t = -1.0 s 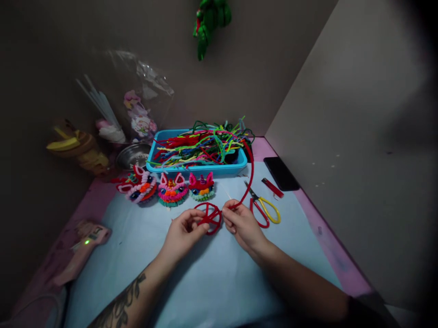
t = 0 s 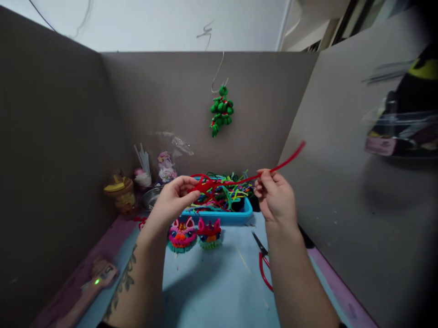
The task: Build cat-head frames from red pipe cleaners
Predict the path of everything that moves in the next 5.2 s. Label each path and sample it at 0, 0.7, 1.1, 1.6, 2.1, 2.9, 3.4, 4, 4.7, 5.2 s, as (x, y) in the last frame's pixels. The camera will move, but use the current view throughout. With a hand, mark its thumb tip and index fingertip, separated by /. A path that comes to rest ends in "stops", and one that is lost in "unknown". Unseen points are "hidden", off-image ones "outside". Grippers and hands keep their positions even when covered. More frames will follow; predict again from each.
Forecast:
red pipe cleaner frame: (204, 186) (207, 189) (203, 190) (212, 197) (213, 198) (212, 192) (204, 179) (212, 182) stops
left hand: (202, 194)/(198, 187) (202, 197)/(200, 191) (198, 195)/(197, 188) (207, 201)/(204, 192) (211, 200)/(210, 191) (210, 193)/(205, 185) (200, 182)/(192, 179) (212, 190)/(202, 183) (209, 189)/(197, 181) (207, 186)/(196, 179)
right hand: (260, 173)/(261, 175) (238, 188)/(228, 181) (225, 203)/(218, 206) (228, 197)/(222, 200) (222, 200)/(217, 204) (225, 196)/(218, 193) (219, 196)/(216, 195) (217, 193)/(215, 192) (211, 200)/(216, 205) (218, 218)/(216, 221)

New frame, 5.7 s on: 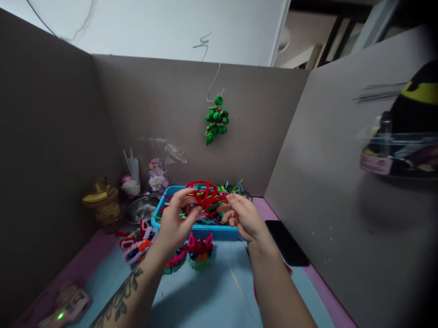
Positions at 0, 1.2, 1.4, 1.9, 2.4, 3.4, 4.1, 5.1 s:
red pipe cleaner frame: (204, 196) (209, 206) (211, 210) (210, 211) (208, 212) (207, 210) (209, 205) (206, 203)
left hand: (202, 210)/(194, 191) (205, 210)/(196, 195) (206, 214)/(200, 198) (205, 213)/(200, 197) (208, 211)/(199, 194) (206, 209)/(203, 198) (208, 212)/(204, 198) (201, 205)/(193, 194)
right hand: (227, 193)/(225, 201) (224, 199)/(223, 198) (226, 200)/(224, 199) (223, 212)/(215, 211) (216, 210)/(212, 212) (216, 210)/(212, 213) (215, 209)/(211, 212) (225, 203)/(221, 204)

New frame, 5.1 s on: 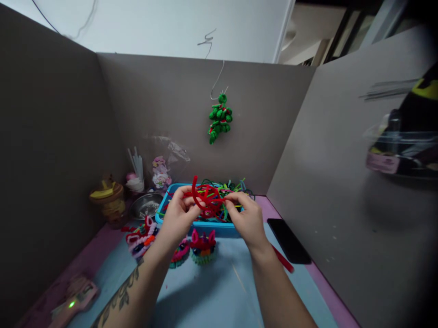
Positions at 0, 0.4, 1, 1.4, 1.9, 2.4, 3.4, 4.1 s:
left hand: (205, 202)/(197, 192) (204, 201)/(195, 191) (204, 202)/(195, 194) (202, 200)/(193, 194) (208, 205)/(200, 197) (208, 206)/(200, 198) (209, 210)/(205, 199) (205, 201)/(194, 194)
right hand: (228, 201)/(224, 201) (227, 201)/(223, 199) (211, 213)/(205, 213) (209, 232)/(202, 232) (219, 202)/(216, 202) (218, 204)/(214, 207) (216, 209)/(214, 216) (208, 218)/(205, 219)

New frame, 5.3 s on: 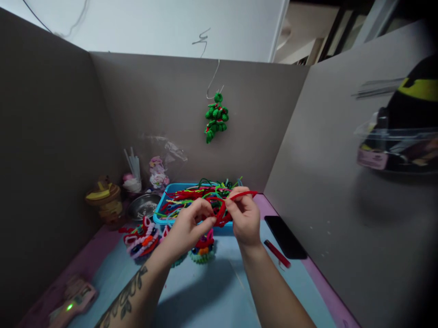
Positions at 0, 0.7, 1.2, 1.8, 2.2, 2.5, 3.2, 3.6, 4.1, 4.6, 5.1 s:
red pipe cleaner frame: (219, 210) (208, 199) (207, 197) (206, 197) (205, 198) (208, 195) (209, 196) (210, 202) (209, 198) (206, 194) (204, 195)
left hand: (215, 218)/(214, 217) (204, 202)/(194, 197) (204, 201)/(188, 198) (204, 201)/(189, 198) (193, 195)/(185, 189) (208, 206)/(202, 195) (210, 207)/(207, 198) (211, 209)/(206, 197) (210, 206)/(202, 192) (204, 202)/(205, 198) (206, 205)/(203, 201)
right hand: (228, 200)/(228, 204) (219, 203)/(216, 205) (211, 216)/(203, 209) (209, 209)/(206, 211) (215, 200)/(215, 208) (218, 201)/(217, 210) (215, 204)/(213, 204) (218, 204)/(214, 205) (217, 203)/(213, 205) (214, 204)/(211, 204) (212, 204)/(208, 204)

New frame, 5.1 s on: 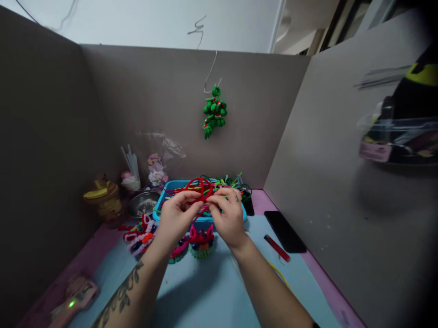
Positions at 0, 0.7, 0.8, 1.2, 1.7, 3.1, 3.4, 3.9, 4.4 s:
red pipe cleaner frame: (203, 191) (195, 189) (195, 189) (194, 189) (199, 192) (207, 201) (204, 198) stops
left hand: (205, 202)/(201, 198) (193, 195)/(188, 189) (193, 195)/(188, 189) (191, 196)/(189, 189) (196, 200)/(192, 194) (200, 210)/(200, 207) (198, 205)/(197, 201) stops
right hand: (211, 200)/(206, 201) (212, 197)/(218, 194) (212, 197)/(218, 193) (225, 191)/(224, 191) (235, 197)/(233, 196) (224, 194)/(225, 192) (216, 200)/(218, 199) (220, 196)/(221, 196) (223, 198)/(219, 196)

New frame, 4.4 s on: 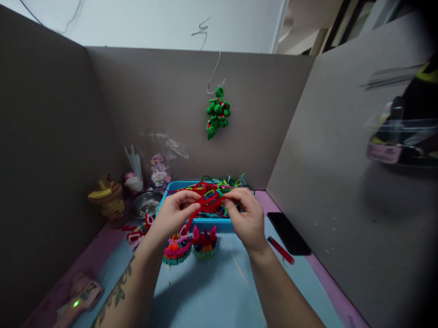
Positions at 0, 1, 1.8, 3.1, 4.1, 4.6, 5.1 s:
left hand: (202, 205)/(200, 200) (207, 207)/(205, 202) (206, 202)/(206, 197) (208, 202)/(206, 197) (207, 202)/(204, 197) (209, 202)/(205, 197) (201, 196)/(194, 190)
right hand: (227, 199)/(223, 197) (217, 202)/(214, 204) (204, 215)/(200, 217) (217, 203)/(212, 199) (215, 202)/(211, 202) (215, 202)/(212, 206) (216, 229)/(205, 226)

